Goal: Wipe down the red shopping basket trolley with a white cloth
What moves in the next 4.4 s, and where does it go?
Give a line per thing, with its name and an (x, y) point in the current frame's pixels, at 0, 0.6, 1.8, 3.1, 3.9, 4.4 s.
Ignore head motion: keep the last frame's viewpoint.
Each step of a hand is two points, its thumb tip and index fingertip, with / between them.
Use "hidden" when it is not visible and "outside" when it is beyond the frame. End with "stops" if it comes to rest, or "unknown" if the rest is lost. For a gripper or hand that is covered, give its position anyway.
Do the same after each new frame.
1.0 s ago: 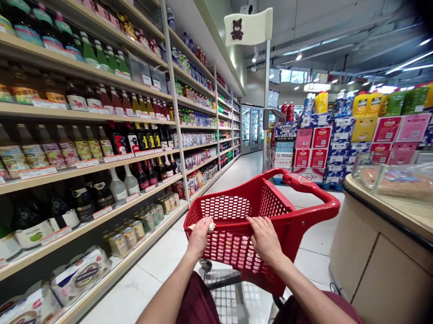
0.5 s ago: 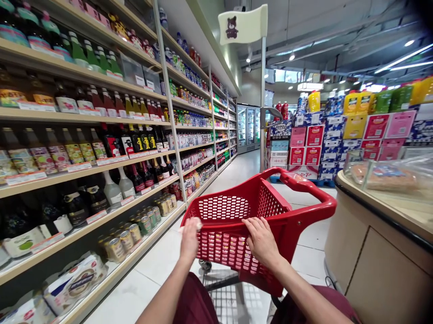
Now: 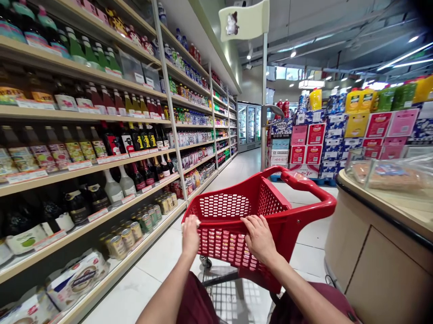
white cloth: (196, 222) (213, 222) (197, 222) (218, 221) (250, 200) (314, 199)
left hand: (197, 227)/(203, 215) (218, 229)/(226, 218) (205, 228)/(213, 218) (211, 240)/(215, 217) (228, 227)/(228, 213) (225, 238)/(225, 218)
right hand: (250, 233)/(242, 219) (249, 233)/(240, 221) (248, 233)/(240, 222) (227, 226)/(222, 221) (251, 213)/(243, 207) (314, 214)/(299, 205)

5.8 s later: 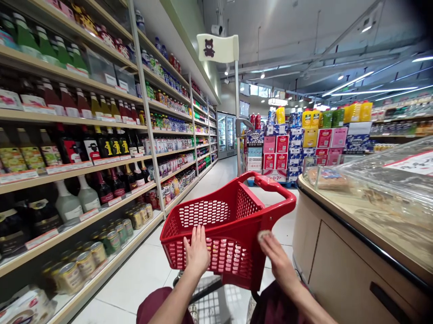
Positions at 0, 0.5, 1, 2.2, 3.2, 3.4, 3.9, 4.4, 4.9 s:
red shopping basket trolley: (218, 229) (217, 225) (218, 232) (218, 232) (215, 230) (212, 230) (206, 221) (204, 207) (204, 205)
white cloth: (263, 236) (254, 202) (227, 229) (162, 241) (244, 209) (254, 205) (245, 199) (238, 195) (232, 191)
left hand: (203, 249)/(203, 226) (204, 251)/(202, 227) (204, 253)/(202, 230) (154, 264)/(162, 241) (190, 259)/(191, 234) (191, 256)/(192, 233) (198, 242)/(196, 223) (201, 222)/(198, 210) (194, 219)/(193, 208)
right hand: (271, 247)/(259, 236) (260, 230)/(250, 219) (230, 244)/(219, 236) (162, 249)/(158, 242) (236, 223)/(229, 219) (250, 212)/(247, 207) (250, 199)/(250, 197) (238, 188)/(240, 190) (238, 191)/(236, 190)

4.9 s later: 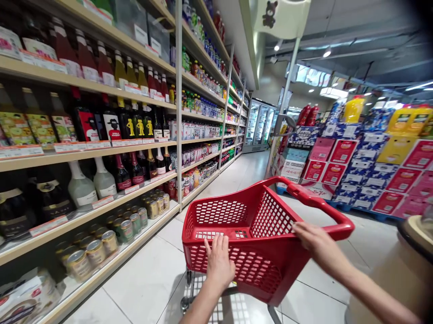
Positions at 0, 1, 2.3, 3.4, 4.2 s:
red shopping basket trolley: (245, 238) (257, 251) (264, 259) stops
white cloth: (296, 228) (365, 243) (283, 260) (309, 256) (267, 269)
left hand: (229, 261)/(226, 237) (232, 283)/(230, 248) (234, 302)/(238, 260) (235, 308)/(240, 264) (237, 315)/(239, 267)
right hand: (311, 234)/(302, 227) (350, 251)/(337, 238) (309, 273)/(292, 255) (335, 274)/(316, 254) (285, 280)/(270, 261)

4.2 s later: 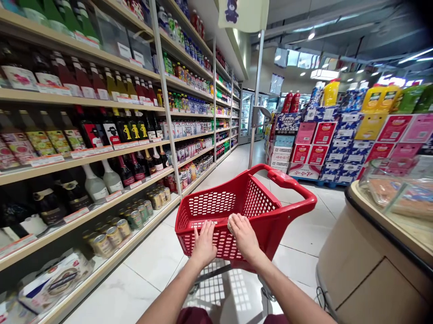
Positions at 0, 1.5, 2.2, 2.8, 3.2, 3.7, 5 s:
red shopping basket trolley: (231, 217) (230, 224) (236, 228) (235, 226) (235, 226) (234, 227) (238, 228)
white cloth: (231, 222) (223, 224) (211, 230) (199, 229) (208, 229) (195, 229) (215, 230)
left hand: (210, 248)/(214, 225) (215, 231)/(221, 223) (200, 235)/(207, 224) (196, 233)/(202, 223) (201, 234)/(209, 224) (197, 232)/(203, 223) (213, 237)/(221, 224)
right hand: (241, 227)/(234, 218) (256, 235)/(247, 222) (256, 230)/(254, 221) (260, 232)/(254, 221) (261, 233)/(255, 222) (261, 234)/(255, 222) (265, 236)/(259, 224)

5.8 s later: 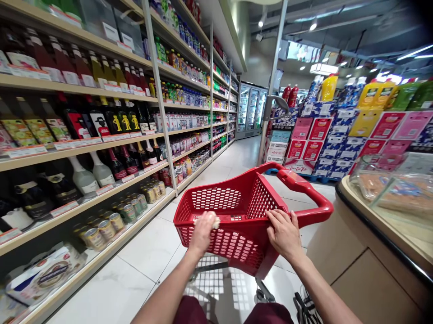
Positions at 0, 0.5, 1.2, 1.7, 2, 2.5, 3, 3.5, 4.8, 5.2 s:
red shopping basket trolley: (233, 219) (234, 221) (238, 222) (239, 220) (240, 220) (239, 220) (240, 220) (242, 220) (242, 217) (244, 214)
white cloth: (214, 221) (212, 223) (221, 224) (191, 220) (213, 221) (199, 218) (211, 220) (232, 222) (293, 216) (329, 209)
left hand: (210, 226)/(220, 216) (214, 227)/(223, 217) (207, 228)/(217, 218) (193, 225)/(200, 214) (200, 226)/(209, 216) (200, 224)/(207, 213) (207, 227)/(216, 213) (222, 227)/(230, 216) (223, 233)/(224, 214) (225, 233)/(228, 214)
right hand: (272, 224)/(265, 213) (272, 225)/(265, 215) (272, 228)/(264, 216) (272, 227)/(265, 216) (273, 228)/(265, 217) (270, 230)/(264, 219) (272, 231)/(265, 219) (277, 231)/(269, 219) (288, 224)/(282, 214) (324, 223)/(316, 210)

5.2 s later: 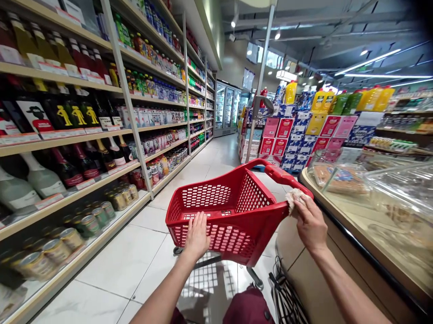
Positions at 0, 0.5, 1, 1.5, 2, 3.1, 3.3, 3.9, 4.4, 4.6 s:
red shopping basket trolley: (222, 214) (219, 216) (222, 217) (221, 217) (216, 214) (215, 211) (222, 210) (242, 203) (238, 205) (234, 208)
white cloth: (292, 200) (275, 214) (244, 231) (209, 234) (175, 226) (231, 213) (231, 220) (249, 228) (233, 225) (252, 230)
left hand: (204, 237)/(206, 216) (203, 236)/(206, 216) (201, 241)/(204, 218) (179, 246)/(185, 222) (159, 245)/(167, 224) (196, 252)/(200, 235) (213, 260)/(216, 236) (213, 235)/(217, 221) (215, 241)/(223, 223) (210, 242)/(220, 224)
right hand: (289, 213)/(282, 202) (283, 232)/(273, 221) (251, 239)/(241, 230) (217, 244)/(205, 238) (181, 246)/(171, 240) (226, 216)/(221, 211) (227, 227)/(220, 221) (254, 238)/(245, 219) (239, 235)/(232, 224) (251, 238)/(243, 225)

